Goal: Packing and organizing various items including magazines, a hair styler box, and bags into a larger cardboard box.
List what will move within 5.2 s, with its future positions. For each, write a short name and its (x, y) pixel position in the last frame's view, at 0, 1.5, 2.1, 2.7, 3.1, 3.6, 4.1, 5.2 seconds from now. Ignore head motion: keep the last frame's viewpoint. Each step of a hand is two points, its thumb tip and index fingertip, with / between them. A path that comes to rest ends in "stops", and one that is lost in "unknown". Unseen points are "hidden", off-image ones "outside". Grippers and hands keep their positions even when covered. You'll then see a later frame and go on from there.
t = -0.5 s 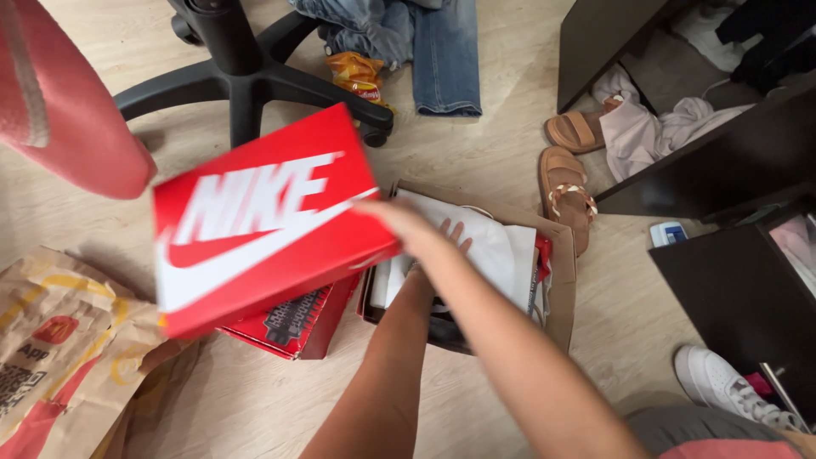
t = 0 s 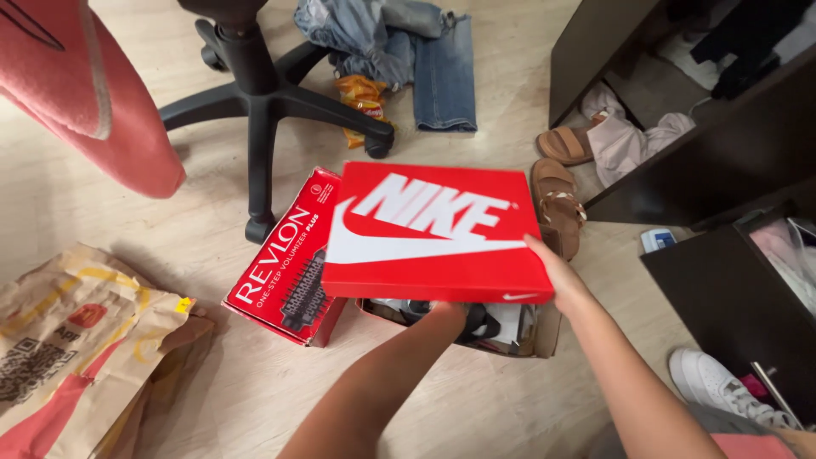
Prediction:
red Nike shoebox lid: (436, 229) (472, 230) (475, 222) (477, 207) (478, 207) (486, 212) (488, 217) (484, 220)
red shoebox base filled with papers: (459, 319) (459, 302) (469, 307) (471, 291) (467, 295) (456, 290) (444, 282) (433, 278)
left hand: (456, 300)/(462, 272) (393, 290)/(364, 230) (418, 284)/(462, 260) (451, 251)/(461, 225) (438, 256)/(458, 224) (400, 244)/(381, 194) (401, 183)/(380, 200) (413, 197)/(378, 198)
right hand: (530, 235)/(516, 246) (553, 279)/(541, 277) (545, 296)/(543, 281) (562, 259)/(543, 259) (555, 266)/(538, 273) (567, 279)/(545, 276) (573, 292)/(550, 287) (563, 283)/(550, 278)

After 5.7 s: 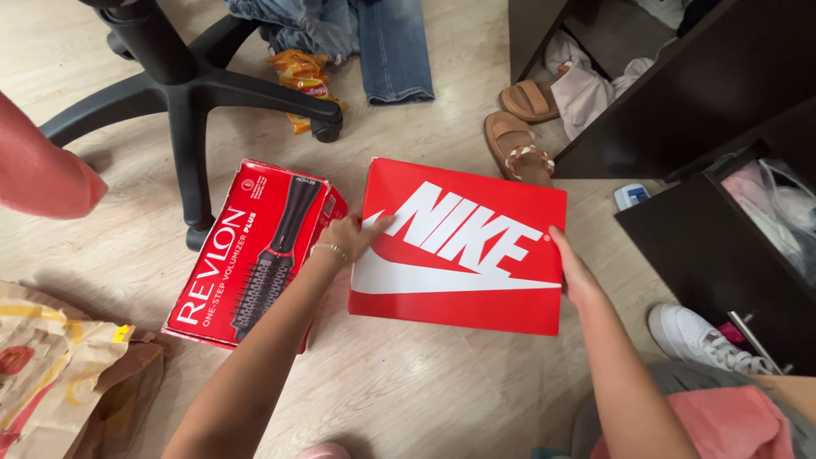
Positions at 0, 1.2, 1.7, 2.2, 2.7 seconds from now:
left hand: (394, 221)/(362, 227) (397, 159)/(378, 144) (402, 156)/(386, 156) (404, 164)/(391, 161) (402, 160)/(392, 161)
right hand: (554, 228)/(535, 236) (560, 177)/(547, 175) (563, 173)/(550, 179) (565, 176)/(557, 178) (563, 177)/(551, 181)

